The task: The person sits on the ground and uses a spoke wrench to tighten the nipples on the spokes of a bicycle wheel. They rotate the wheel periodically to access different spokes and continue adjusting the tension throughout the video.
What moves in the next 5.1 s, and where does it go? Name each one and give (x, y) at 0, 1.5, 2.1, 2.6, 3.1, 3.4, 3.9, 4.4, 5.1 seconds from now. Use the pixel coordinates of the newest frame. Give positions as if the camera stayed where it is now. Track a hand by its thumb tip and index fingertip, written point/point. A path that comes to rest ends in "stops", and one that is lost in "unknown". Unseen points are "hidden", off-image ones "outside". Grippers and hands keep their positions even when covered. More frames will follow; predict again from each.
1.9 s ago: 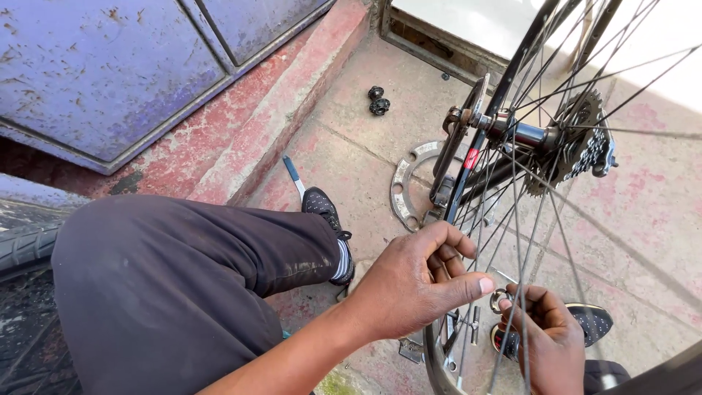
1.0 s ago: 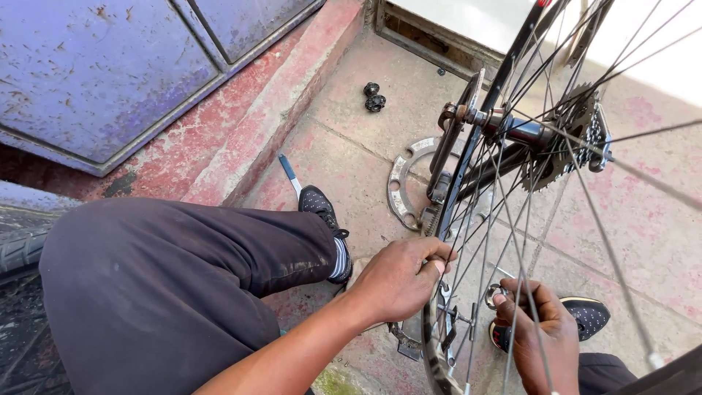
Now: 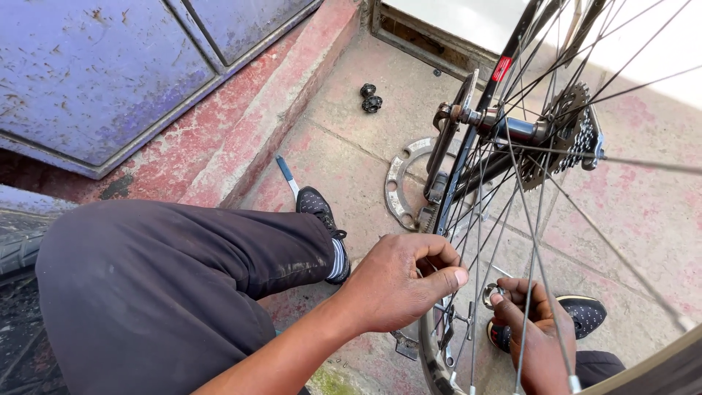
round silver spoke wrench: (494, 295) (493, 294) (490, 295) (486, 295) (476, 295) (474, 295) (473, 295) (471, 296) (451, 299)
left hand: (457, 277)/(454, 284) (458, 280)/(454, 287) (448, 272)/(444, 277) (452, 279)/(446, 285) (446, 273)/(442, 274) (442, 272)/(440, 268) (453, 279)/(448, 284) (453, 280)/(447, 287) (443, 266)/(444, 246)
right hand: (496, 301)/(500, 286) (498, 300)/(499, 286) (496, 298)/(498, 285) (492, 302)/(493, 282) (482, 301)/(483, 281) (482, 301)/(480, 285) (482, 303)/(480, 285) (480, 303)/(476, 289) (460, 307)/(458, 289)

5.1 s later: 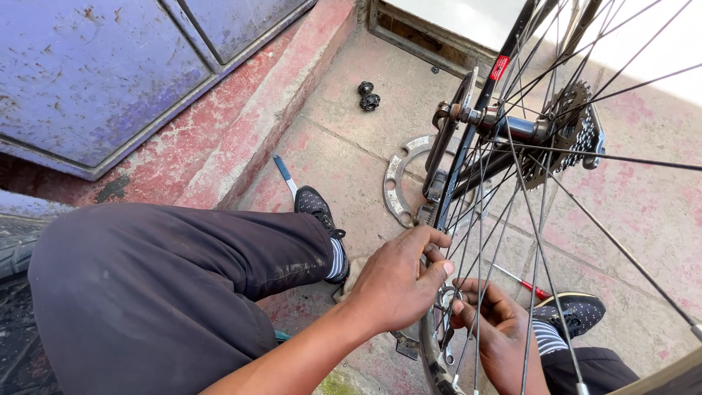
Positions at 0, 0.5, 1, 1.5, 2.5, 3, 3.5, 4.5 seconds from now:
round silver spoke wrench: (449, 298) (442, 298) (438, 303) (438, 306) (440, 301) (447, 306) (448, 315) (440, 316)
left hand: (442, 266)/(442, 246) (435, 271)/(439, 266) (435, 274)/(439, 270) (438, 276)/(440, 272) (453, 246)/(450, 243) (473, 277)/(460, 266) (468, 283)/(463, 277) (463, 284)/(463, 283)
right hand: (458, 307)/(456, 289) (448, 309)/(446, 287) (445, 315)/(439, 292) (445, 319)/(436, 291) (427, 312)/(436, 297) (452, 306)/(452, 290) (447, 311)/(451, 292) (428, 331)/(436, 316)

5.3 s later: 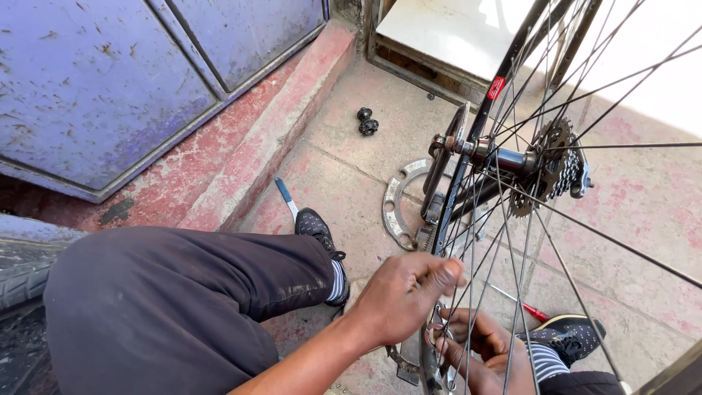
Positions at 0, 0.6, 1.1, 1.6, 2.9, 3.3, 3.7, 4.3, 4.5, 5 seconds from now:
round silver spoke wrench: (441, 326) (456, 321) (456, 317) (458, 318) (474, 321) (472, 320) (473, 324) (466, 321) stops
left hand: (454, 268)/(452, 285) (465, 287)/(444, 256) (463, 287)/(442, 248) (438, 255)/(436, 252) (458, 261)/(451, 253) (437, 269)/(429, 262) (436, 259)/(435, 261) (452, 254)/(444, 262) (452, 252)/(442, 268) (448, 276)/(443, 252)
right hand: (444, 346)/(446, 317) (458, 327)/(462, 306) (461, 326)/(462, 304) (463, 324)/(465, 305) (479, 326)/(483, 309) (477, 325)/(480, 309) (478, 326)/(482, 310) (471, 325)/(471, 311) (469, 325)/(470, 311) (466, 325)/(466, 311)

